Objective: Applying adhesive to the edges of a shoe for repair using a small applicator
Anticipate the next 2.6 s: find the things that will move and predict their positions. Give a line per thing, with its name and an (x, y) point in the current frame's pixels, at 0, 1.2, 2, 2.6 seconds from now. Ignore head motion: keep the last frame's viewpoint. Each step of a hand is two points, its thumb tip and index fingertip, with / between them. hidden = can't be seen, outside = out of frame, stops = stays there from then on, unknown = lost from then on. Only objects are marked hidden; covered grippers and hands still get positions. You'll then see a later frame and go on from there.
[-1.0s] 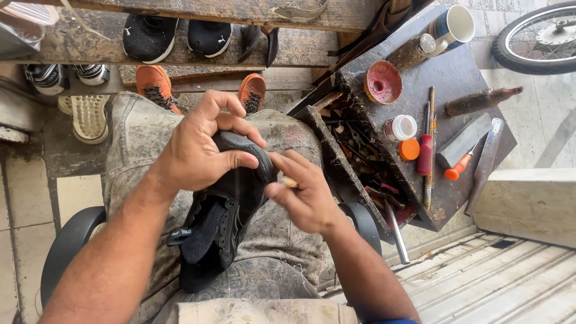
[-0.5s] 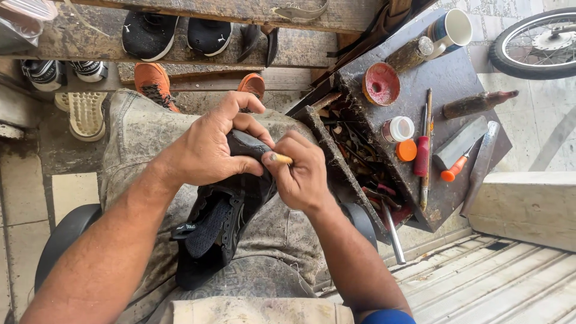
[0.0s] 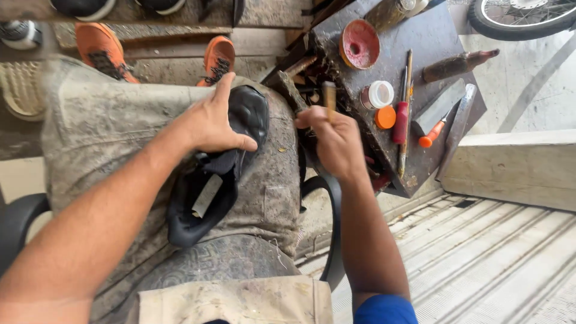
thin wooden applicator brush: (328, 102) (453, 154) (417, 131) (417, 127)
small white adhesive jar: (378, 95) (378, 95) (382, 104) (391, 107)
left hand: (259, 149)/(233, 74) (349, 126)/(359, 70) (371, 109)/(400, 99) (388, 105)/(401, 104)
right hand: (312, 108)/(297, 118) (440, 145)/(437, 138) (405, 111)/(406, 111) (407, 114)/(407, 118)

